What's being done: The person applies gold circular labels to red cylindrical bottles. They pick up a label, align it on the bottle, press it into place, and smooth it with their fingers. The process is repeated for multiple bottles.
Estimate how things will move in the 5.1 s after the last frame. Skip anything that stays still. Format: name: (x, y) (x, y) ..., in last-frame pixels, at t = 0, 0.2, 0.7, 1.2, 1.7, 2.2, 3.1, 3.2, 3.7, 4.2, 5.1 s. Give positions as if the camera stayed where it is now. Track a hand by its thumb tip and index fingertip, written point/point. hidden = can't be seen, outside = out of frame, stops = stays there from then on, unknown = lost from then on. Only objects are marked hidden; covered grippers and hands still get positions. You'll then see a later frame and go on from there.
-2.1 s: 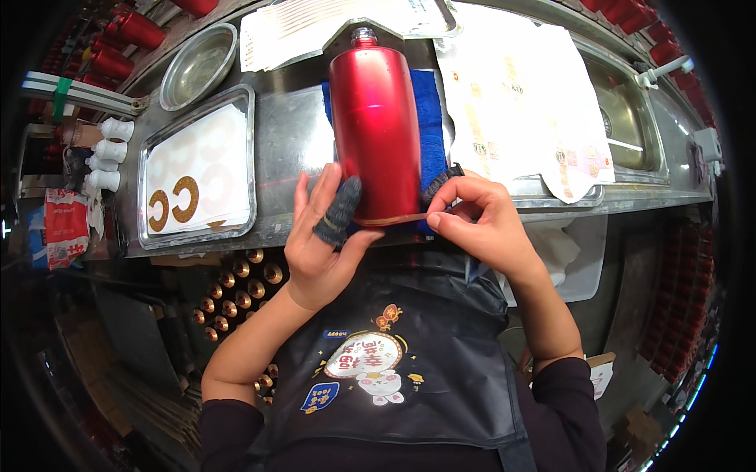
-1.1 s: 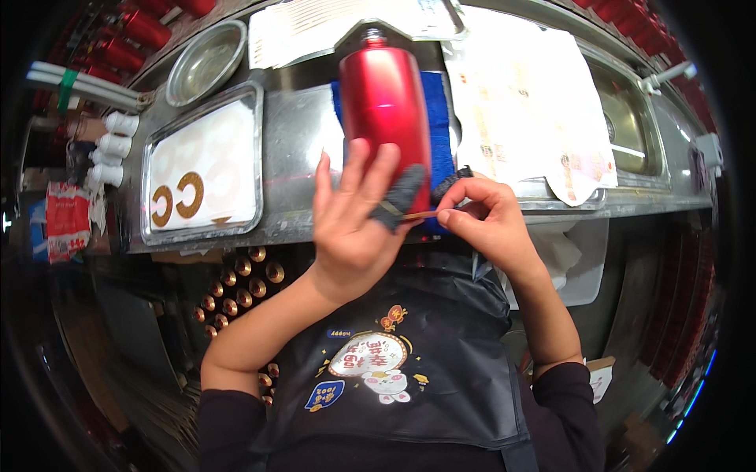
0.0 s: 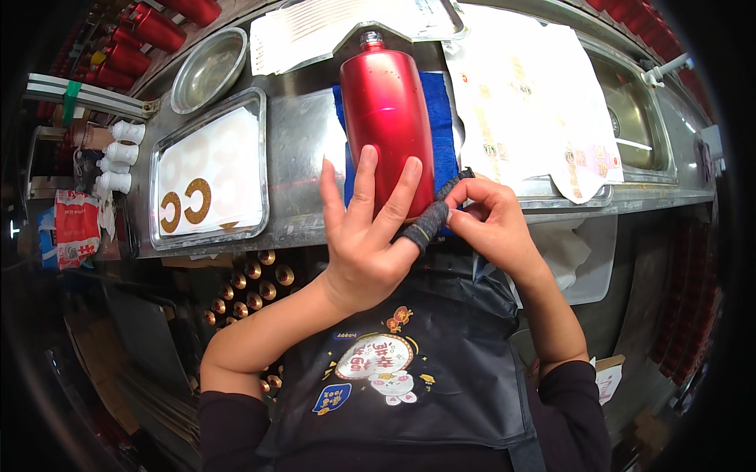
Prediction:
red bottle: (387, 130) (383, 133) (386, 132) (384, 133) (383, 133) (384, 132) (375, 135) (374, 135) (367, 137) stops
thin gold strip decal: (412, 219) (404, 223) (414, 221) (413, 220) (407, 223) (412, 220) (385, 227) (408, 221) (377, 230) (391, 224) (387, 224)
dark blue scraper card: (480, 267) (474, 273) (481, 265) (472, 264) (412, 279) (417, 278) stops
left hand: (403, 232)/(427, 207) (403, 222)/(390, 176) (378, 245)/(382, 216) (400, 219)/(410, 180) (379, 254)/(368, 224) (381, 250)/(376, 223) (372, 262)/(369, 230) (370, 260)/(369, 230) (364, 265)/(363, 235) (366, 258)/(367, 230) (359, 256)/(369, 229)
right hand: (445, 215)/(446, 217) (437, 222)/(443, 222) (446, 215)/(451, 216) (440, 213)/(444, 214) (388, 228)/(436, 192) (393, 221)/(437, 192) (404, 217)/(430, 192) (399, 220)/(429, 191) (401, 222)/(424, 194) (408, 216)/(421, 191) (407, 215)/(419, 189)

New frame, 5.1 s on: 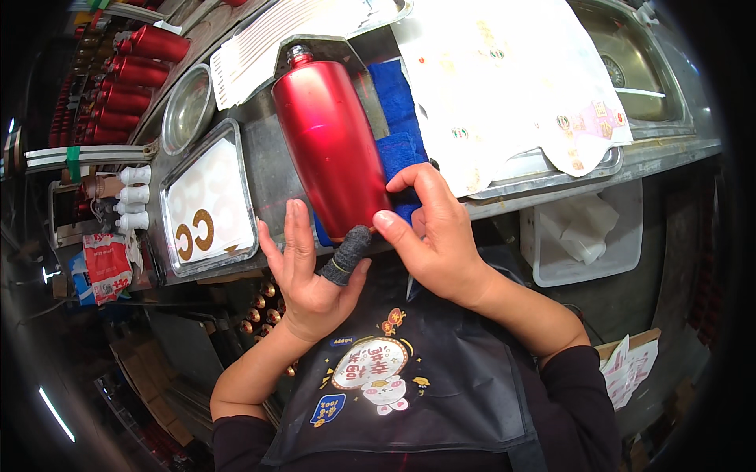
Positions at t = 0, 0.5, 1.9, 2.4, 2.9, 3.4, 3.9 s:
dark blue scraper card: (410, 286) (409, 287) (426, 308) (437, 295) (420, 312) stops
left hand: (355, 263)/(356, 236) (354, 261)/(352, 240) (389, 219)/(342, 160) (397, 223)/(343, 164) (394, 229)/(354, 164) (385, 229)/(347, 164) (383, 231)/(352, 168)
right hand: (386, 219)/(396, 189) (383, 220)/(395, 185) (423, 247)/(408, 231) (434, 231)/(428, 215) (417, 251)/(405, 219) stops

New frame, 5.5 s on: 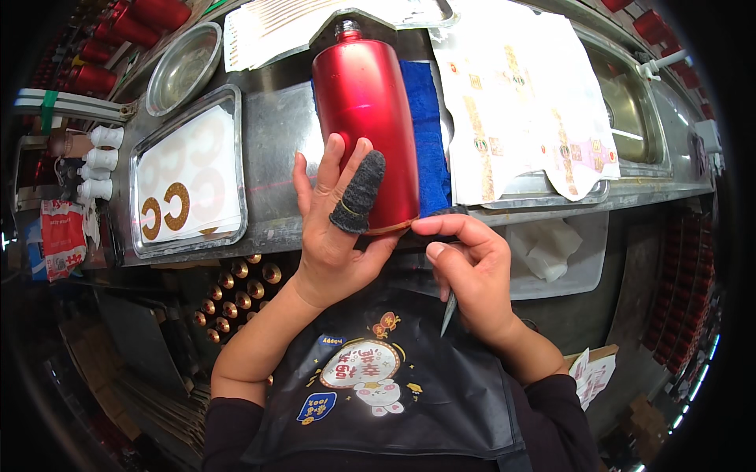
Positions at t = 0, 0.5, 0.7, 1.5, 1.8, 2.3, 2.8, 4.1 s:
thin gold strip decal: (391, 228) (390, 228) (389, 229) (393, 229) (392, 229) (393, 229) (376, 234) (371, 236)
dark blue scraper card: (449, 312) (443, 318) (444, 319) (449, 318) (447, 315) (442, 322) (442, 286) (434, 321)
right hand: (428, 250)/(409, 224) (433, 253)/(414, 218) (431, 251)/(412, 219) (430, 252)/(410, 225) (434, 249)/(416, 222) (429, 258)/(410, 230) (418, 226)/(422, 211) (419, 262)/(411, 226)

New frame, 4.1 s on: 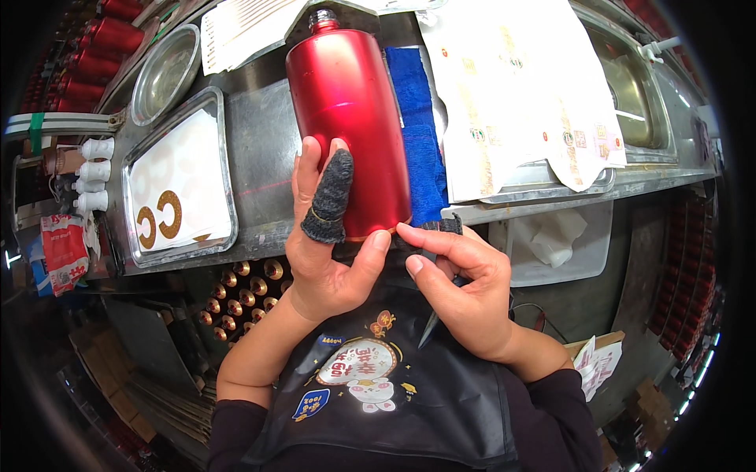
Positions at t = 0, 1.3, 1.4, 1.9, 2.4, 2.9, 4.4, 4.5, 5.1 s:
thin gold strip decal: (361, 238) (363, 239) (363, 240) (361, 242) (355, 242) (355, 242) (366, 225) (394, 215) (383, 219)
dark blue scraper card: (430, 326) (449, 316) (444, 322) (430, 305) (428, 303) (432, 301) (414, 296) (409, 296) (425, 292)
right hand: (413, 263)/(404, 226) (425, 251)/(413, 229) (415, 257)/(403, 235) (403, 233)/(417, 216) (401, 231)/(413, 211) (401, 230)/(412, 209) (381, 219)/(410, 197) (381, 220)/(410, 196) (396, 215)/(409, 197)

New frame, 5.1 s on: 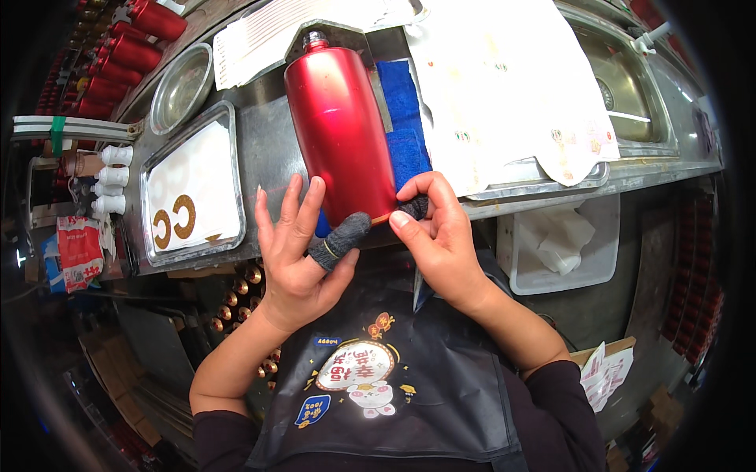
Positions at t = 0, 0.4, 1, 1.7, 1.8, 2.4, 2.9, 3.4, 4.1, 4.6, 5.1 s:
red bottle: (340, 131) (340, 133) (338, 130) (351, 130) (349, 131) (345, 134) (346, 139) (349, 142) (345, 128) (288, 112) (288, 112)
thin gold strip decal: (379, 219) hidden hidden (373, 222) (372, 223) (364, 225) (370, 233) (375, 239) (378, 225) (332, 211) (332, 211)
gold-lettered label decal: hidden hidden hidden hidden hidden (483, 59) (503, 41) (538, 57) (468, 32) (275, 64) (307, 112)
dark blue scraper card: (419, 289) (423, 283) (413, 321) hidden hidden hidden (548, 95) (588, 83) (571, 62) (449, 117) (437, 227)
left hand: (345, 253)/(353, 223) (352, 247)/(362, 226) (371, 224)/(379, 165) (371, 220)/(348, 171) (373, 219)/(353, 165) (361, 221)/(336, 167) (371, 233)/(349, 181) (377, 236)/(353, 180) (380, 235)/(367, 181) (230, 104)/(276, 102) (279, 155)/(271, 135)
right hand: (390, 215)/(403, 198) (402, 208)/(401, 198) (410, 258)/(400, 232) (417, 248)/(410, 218) (415, 254)/(401, 228) (471, 162)/(465, 140) (527, 57)/(528, 53) (568, 55)/(582, 58) outside/(505, 0) (376, 7)/(355, 37) (411, 134)/(398, 147)

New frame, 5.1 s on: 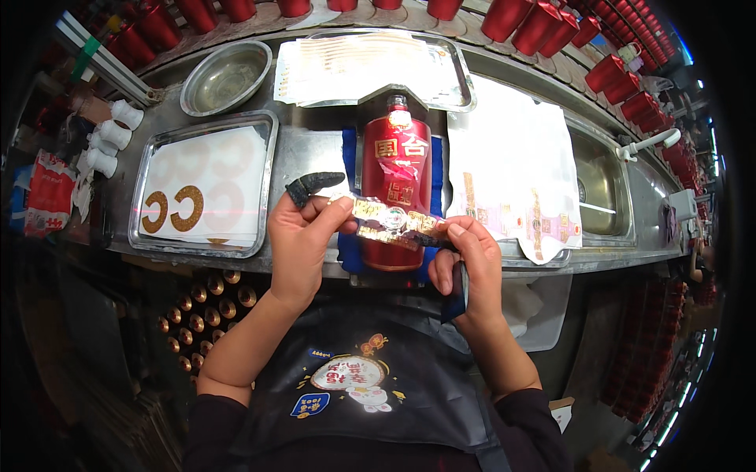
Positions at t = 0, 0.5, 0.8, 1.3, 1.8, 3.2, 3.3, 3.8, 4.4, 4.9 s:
left hand: (344, 203)/(337, 179) (338, 239)/(332, 205) (331, 221)/(321, 180) (397, 225)/(402, 165) (385, 260)/(355, 159) (379, 256)/(355, 168) (378, 253)/(355, 168) (380, 255)/(354, 165) (377, 250)/(351, 163) (373, 243)/(354, 165)
right hand: (454, 224)/(441, 229) (449, 235)/(436, 240) (447, 235)/(436, 239) (447, 237)/(437, 242) (424, 242)/(437, 194) (404, 237)/(410, 169) (403, 238)/(408, 170) (400, 239)/(407, 171) (411, 231)/(417, 169) (420, 246)/(426, 175)

